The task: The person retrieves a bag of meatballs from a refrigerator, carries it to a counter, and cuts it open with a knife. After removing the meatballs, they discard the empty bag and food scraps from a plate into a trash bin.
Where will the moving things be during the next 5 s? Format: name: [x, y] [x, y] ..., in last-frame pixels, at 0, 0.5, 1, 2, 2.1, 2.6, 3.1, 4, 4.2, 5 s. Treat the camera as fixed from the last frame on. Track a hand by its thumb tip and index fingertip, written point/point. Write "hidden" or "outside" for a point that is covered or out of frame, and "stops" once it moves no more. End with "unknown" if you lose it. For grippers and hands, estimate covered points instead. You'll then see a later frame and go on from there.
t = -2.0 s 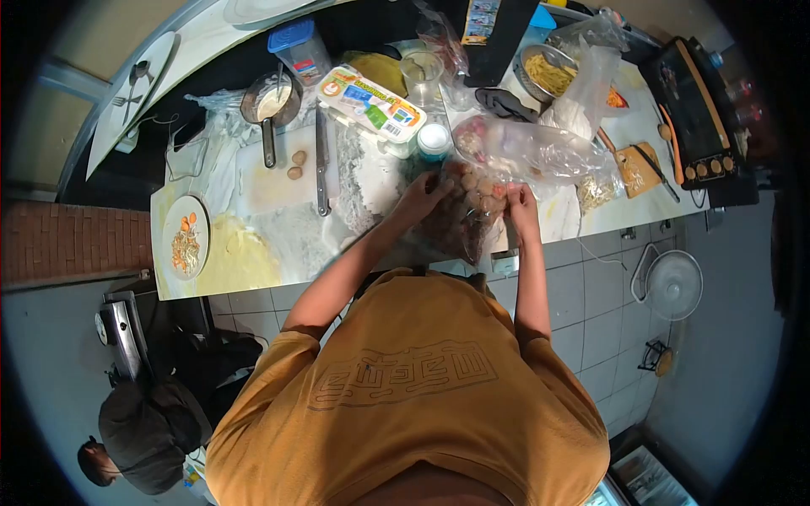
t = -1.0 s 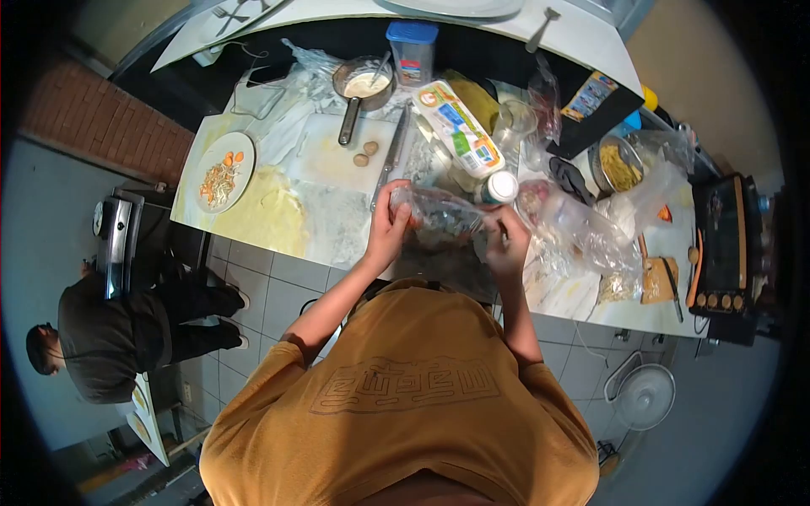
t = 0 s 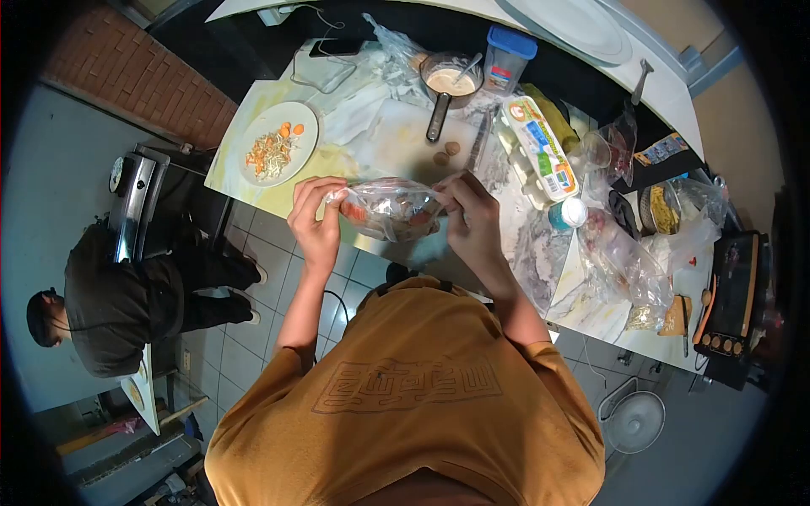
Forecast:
clear bag of meatballs: [391, 209] [360, 189] [352, 187] [344, 170] [343, 167] [353, 163] [349, 160] [348, 162] [345, 164] [356, 162]
large kitchen knife: [478, 142] [478, 142] [478, 142] [478, 142] [478, 142] [472, 159] [475, 153] [480, 200] [398, 203] [359, 221]
left hand: [338, 187]/[339, 186] [325, 171]/[326, 168] [320, 170]/[318, 166] [328, 176]/[331, 165] [325, 171]/[327, 161] [322, 156]/[321, 150] [314, 153]/[316, 147] [305, 152]/[305, 149] [310, 149]/[309, 147] [312, 157]/[312, 155]
right hand: [451, 194]/[444, 190] [404, 163]/[407, 168] [398, 165]/[404, 164] [371, 173]/[361, 162] [373, 169]/[364, 159] [447, 185]/[468, 179] [455, 185]/[477, 167] [470, 241]/[464, 251] [407, 257]/[411, 260] [372, 271]/[377, 268]

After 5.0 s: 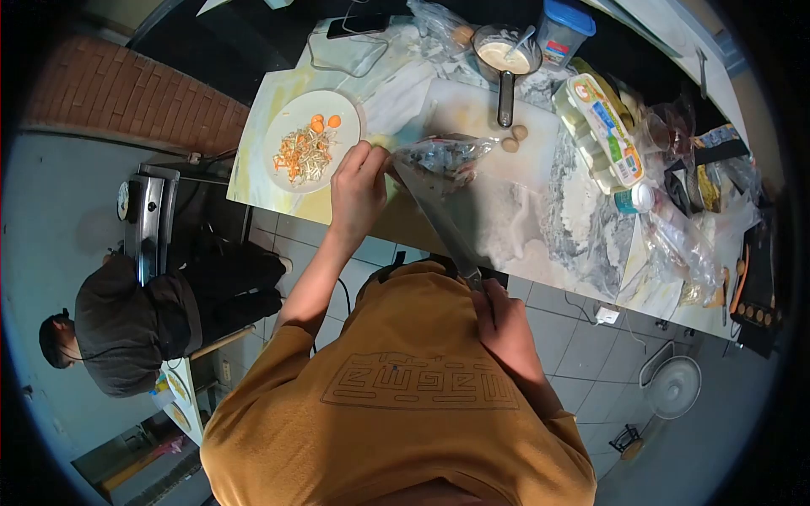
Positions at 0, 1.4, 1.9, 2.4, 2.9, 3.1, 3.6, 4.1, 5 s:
clear bag of meatballs: [440, 162] [463, 162] [469, 163] [485, 172] [484, 172] [479, 170] [465, 169] [469, 168] [485, 170]
large kitchen knife: [445, 230] [447, 199] [446, 192] [440, 163] [437, 165] [428, 164] [419, 160] [448, 199] [461, 172]
left hand: [381, 158]/[383, 157] [409, 180]/[414, 177] [418, 180]/[422, 182] [449, 194]/[443, 191] [445, 190]/[438, 195] [438, 185]/[430, 192] [420, 175]/[412, 184] [425, 177]/[417, 188] [452, 191]/[444, 203]
right hand: [479, 293]/[481, 287] [488, 255]/[489, 242] [488, 254]/[492, 241] [472, 223]/[476, 207] [471, 227]/[477, 209] [464, 216]/[468, 196] [441, 212]/[449, 206] [482, 258]/[488, 254] [492, 237]/[498, 231]

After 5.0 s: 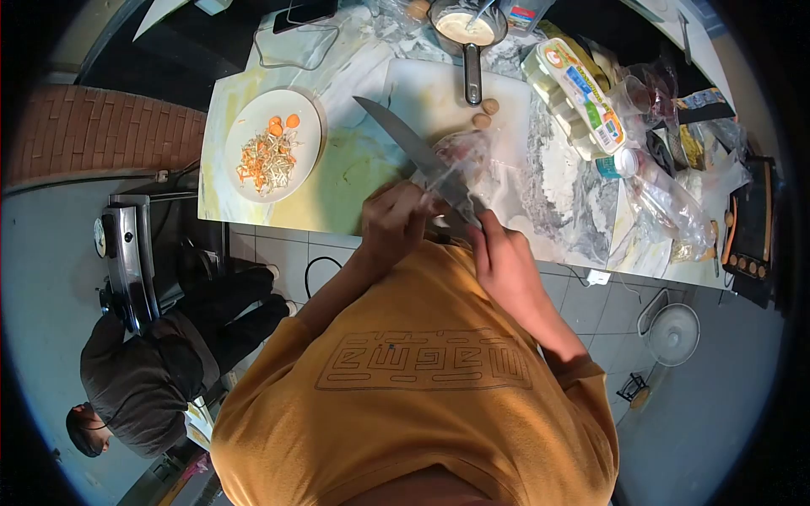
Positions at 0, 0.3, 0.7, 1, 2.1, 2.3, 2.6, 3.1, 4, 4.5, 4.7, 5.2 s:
clear bag of meatballs: [458, 162] [446, 153] [455, 158] [459, 159] [461, 159] [460, 158] [462, 157] [452, 158] [440, 166] [437, 160] [435, 147] [406, 161]
large kitchen knife: [433, 168] [446, 190] [442, 181] [440, 181] [446, 177] [431, 167] [464, 185] [465, 184] [554, 188] [540, 182] [537, 165] [512, 208]
left hand: [425, 190]/[418, 203] [408, 185]/[399, 197] [433, 202]/[418, 206] [436, 200]/[425, 204] [441, 208]/[426, 214] [431, 205]/[417, 212] [434, 203]/[425, 209] [418, 184]/[413, 191] [408, 178]/[403, 180] [405, 150]/[407, 158] [406, 125]/[410, 132] [404, 141]/[403, 134]
right hand: [473, 232]/[479, 223] [496, 245]/[500, 235] [492, 233]/[498, 228] [488, 233]/[497, 226] [493, 230]/[506, 227] [481, 215]/[493, 210] [513, 239]/[524, 234] [511, 236]/[520, 233] [575, 237]/[561, 249] [550, 219]/[558, 221] [554, 201]/[571, 195] [419, 141]/[418, 131]

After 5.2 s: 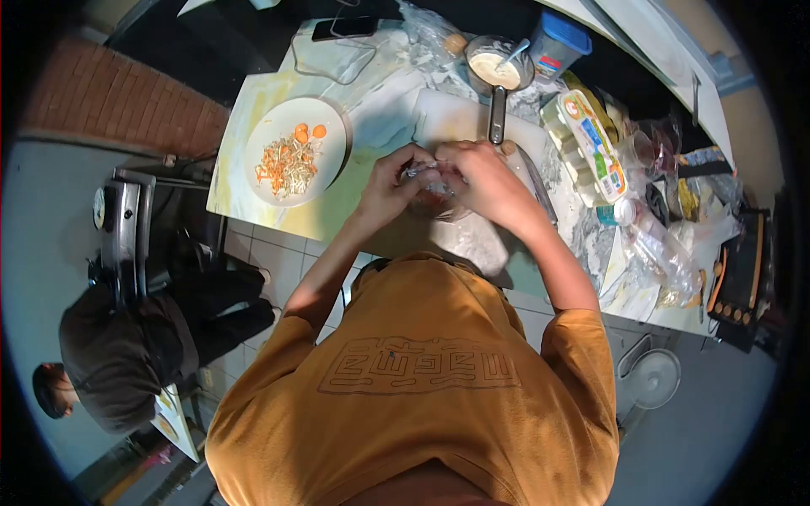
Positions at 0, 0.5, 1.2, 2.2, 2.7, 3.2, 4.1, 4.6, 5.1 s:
clear bag of meatballs: [434, 190] [439, 200] [456, 197] [463, 199] [453, 202] [444, 201] [439, 202] [445, 202] [472, 200]
brown meatball: hidden hidden hidden hidden hidden hidden hidden [430, 182] [474, 163]
left hand: [434, 170]/[434, 164] [430, 185]/[433, 177] [429, 184]/[433, 192] [420, 200]/[432, 177] [441, 231]/[430, 173] [440, 217]/[439, 176] [434, 205]/[429, 176] [442, 205]/[432, 179] [469, 182]/[465, 160]
right hand: [449, 174]/[449, 164] [423, 173]/[436, 181] [461, 117]/[463, 140] [495, 212]/[505, 176] [486, 212]/[495, 188] [463, 220]/[465, 176] [455, 212]/[458, 183] [457, 207]/[463, 185] [480, 194]/[495, 185]

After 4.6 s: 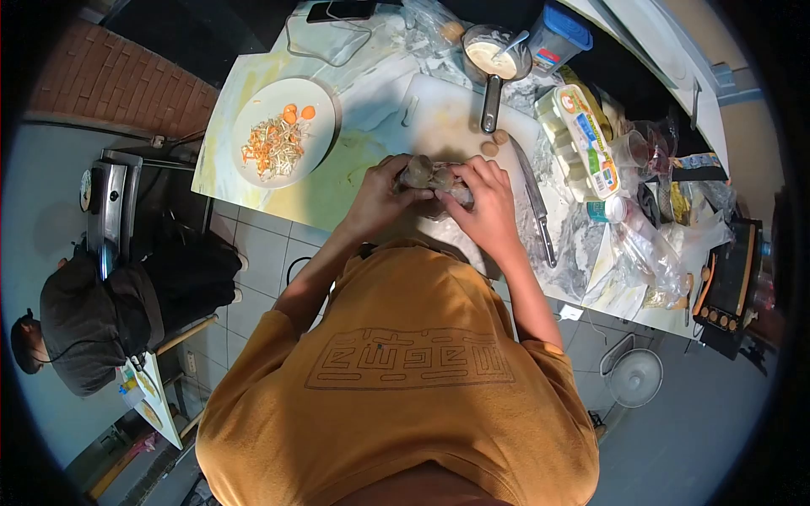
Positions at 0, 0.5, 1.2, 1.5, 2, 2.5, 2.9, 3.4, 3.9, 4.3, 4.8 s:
clear bag of meatballs: [433, 187] [460, 186] [459, 194] [458, 194] [457, 192] [456, 198] [451, 206] [462, 229] [552, 262] [692, 278] [701, 218]
brown meatball: [419, 167] [465, 150] [469, 134] stops
left hand: [430, 190]/[421, 163] [459, 168]/[456, 146] [462, 158]/[459, 153] [463, 150]/[456, 154] [463, 148]/[455, 156] [454, 150]/[457, 158] [438, 167]/[443, 177] [455, 201]/[456, 209] [544, 233]/[546, 224] [563, 208]/[558, 177] [567, 225]/[561, 214]
right hand: [446, 193]/[453, 171] [470, 180]/[485, 172] [473, 157]/[477, 167] [472, 155]/[477, 169] [475, 152]/[479, 162] [484, 167]/[490, 170] [484, 185]/[490, 184] [479, 230]/[500, 237] [572, 280]/[595, 287] [707, 278]/[715, 290] [710, 209]/[715, 215]

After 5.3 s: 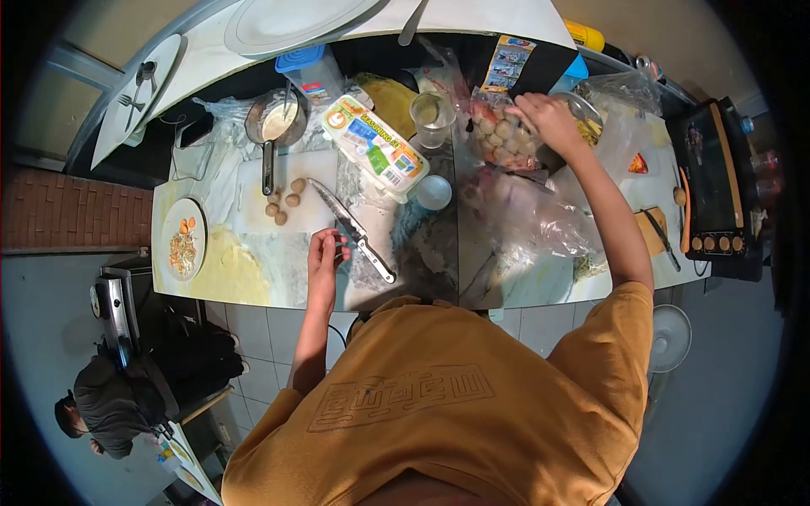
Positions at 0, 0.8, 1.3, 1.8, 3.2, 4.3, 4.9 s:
clear bag of meatballs: [506, 133] [480, 142] [484, 146] [484, 146] hidden hidden hidden
empty plastic bag with red print: [445, 78] [445, 78] [521, 173] [437, 274] [332, 483] outside outside
left hand: [329, 232]/[337, 229] [318, 250]/[326, 246] [315, 263]/[324, 260] [375, 301]/[366, 272] outside outside outside
right hand: [513, 108]/[526, 104] [469, 106]/[480, 102] [575, 156]/[584, 160] [495, 239]/[493, 251] [337, 497]/[324, 499] outside outside

